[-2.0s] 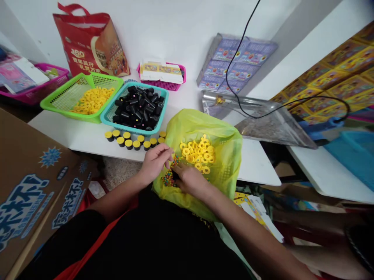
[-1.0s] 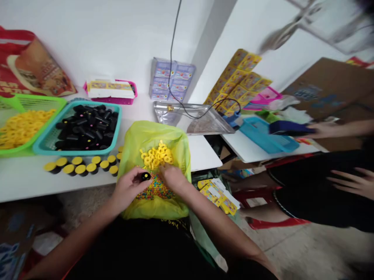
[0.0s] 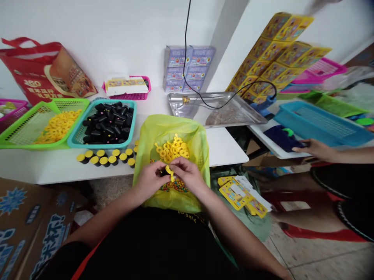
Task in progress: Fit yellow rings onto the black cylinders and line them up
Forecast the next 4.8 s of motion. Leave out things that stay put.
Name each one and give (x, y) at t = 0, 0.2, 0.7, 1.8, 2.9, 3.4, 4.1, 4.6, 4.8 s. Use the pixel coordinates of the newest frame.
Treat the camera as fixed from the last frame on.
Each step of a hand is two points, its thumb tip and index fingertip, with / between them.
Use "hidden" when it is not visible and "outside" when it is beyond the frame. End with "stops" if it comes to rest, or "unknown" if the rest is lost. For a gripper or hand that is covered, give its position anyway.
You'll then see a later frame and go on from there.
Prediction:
black cylinder: (162, 171) (162, 171) (161, 172) (167, 172) (157, 177) (119, 168) stops
yellow ring cap: (169, 170) (169, 169) (169, 171) (172, 173) (165, 174) (119, 164) stops
black cylinder: hidden hidden hidden hidden hidden hidden hidden (144, 145) (163, 160)
left hand: (170, 176)/(169, 172) (168, 174)/(167, 171) (168, 174)/(167, 172) (172, 165)/(165, 175) (172, 181)/(164, 176) (123, 166)/(117, 168) (126, 139)/(123, 140) (142, 149)/(134, 142) (165, 166)/(158, 163)
right hand: (169, 165)/(172, 167) (168, 165)/(171, 167) (168, 167)/(171, 169) (172, 166)/(173, 168) (165, 172)/(166, 169) (180, 156)/(186, 158) (178, 160)/(183, 162) (169, 161)/(170, 160) (165, 164)/(164, 162)

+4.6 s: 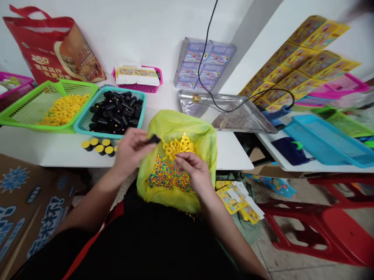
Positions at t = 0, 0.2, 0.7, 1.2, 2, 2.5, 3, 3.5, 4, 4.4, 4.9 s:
black cylinder: (153, 140) (172, 158) (166, 177) (169, 167) (166, 163) (166, 163) (167, 166) (169, 167) (169, 166) (167, 169) (168, 170)
yellow ring cap: hidden hidden hidden hidden hidden hidden (186, 168) (180, 165) (178, 165) (175, 173) (178, 170)
left hand: (151, 144)/(144, 136) (174, 164)/(166, 160) (160, 151)/(160, 159) (167, 171)/(172, 162) (173, 168)/(169, 162) (173, 169)/(169, 162) (174, 172)/(171, 166) (178, 175)/(175, 167) stops
right hand: (178, 159)/(178, 158) (174, 162)/(171, 159) (168, 179)/(164, 176) (168, 174)/(169, 168) (190, 167)/(186, 164) (188, 171)/(186, 169) (186, 162)/(186, 154) (186, 165)/(184, 159) (180, 169)/(183, 171) (179, 171)/(180, 172) (178, 167)/(180, 169)

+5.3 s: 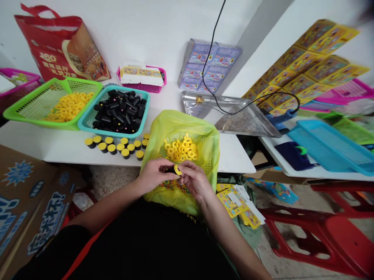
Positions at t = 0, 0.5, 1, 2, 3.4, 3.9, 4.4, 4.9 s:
black cylinder: (169, 169) (170, 166) (175, 169) (171, 175) (98, 154) stops
yellow ring cap: (178, 170) (178, 166) (177, 170) (175, 174) (98, 151) stops
black cylinder: hidden hidden hidden hidden hidden hidden (169, 154) (173, 170)
left hand: (178, 176)/(177, 168) (179, 172)/(175, 165) (177, 162)/(174, 171) (179, 167)/(173, 175) (102, 151)/(96, 148) (141, 123)/(139, 123) unknown
right hand: (178, 166)/(181, 168) (180, 162)/(179, 167) (177, 163)/(180, 167) (175, 169)/(179, 167) (168, 155)/(169, 158) (159, 173)/(163, 173) (165, 159)/(168, 148) (171, 173)/(170, 170)

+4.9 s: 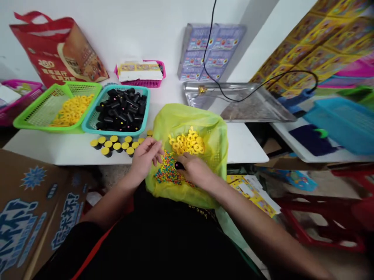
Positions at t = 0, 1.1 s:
black cylinder: (180, 166) (174, 159)
left hand: (164, 143)/(160, 150) (181, 165)/(175, 160)
right hand: (178, 169)/(177, 165) (180, 166)/(180, 157)

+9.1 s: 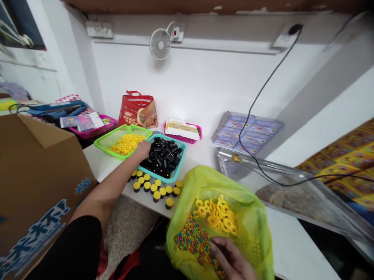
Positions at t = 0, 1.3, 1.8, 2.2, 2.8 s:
black cylinder: hidden (193, 238) (210, 238) (195, 236) (207, 228)

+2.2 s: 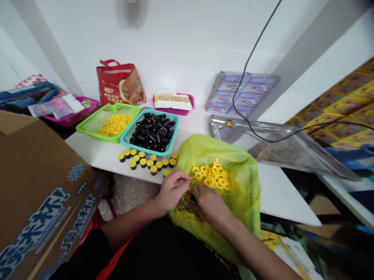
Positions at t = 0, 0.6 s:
black cylinder: (193, 198) (204, 190)
left hand: (188, 184)/(189, 182) (195, 195)/(199, 179)
right hand: (197, 202)/(192, 195) (199, 194)/(199, 186)

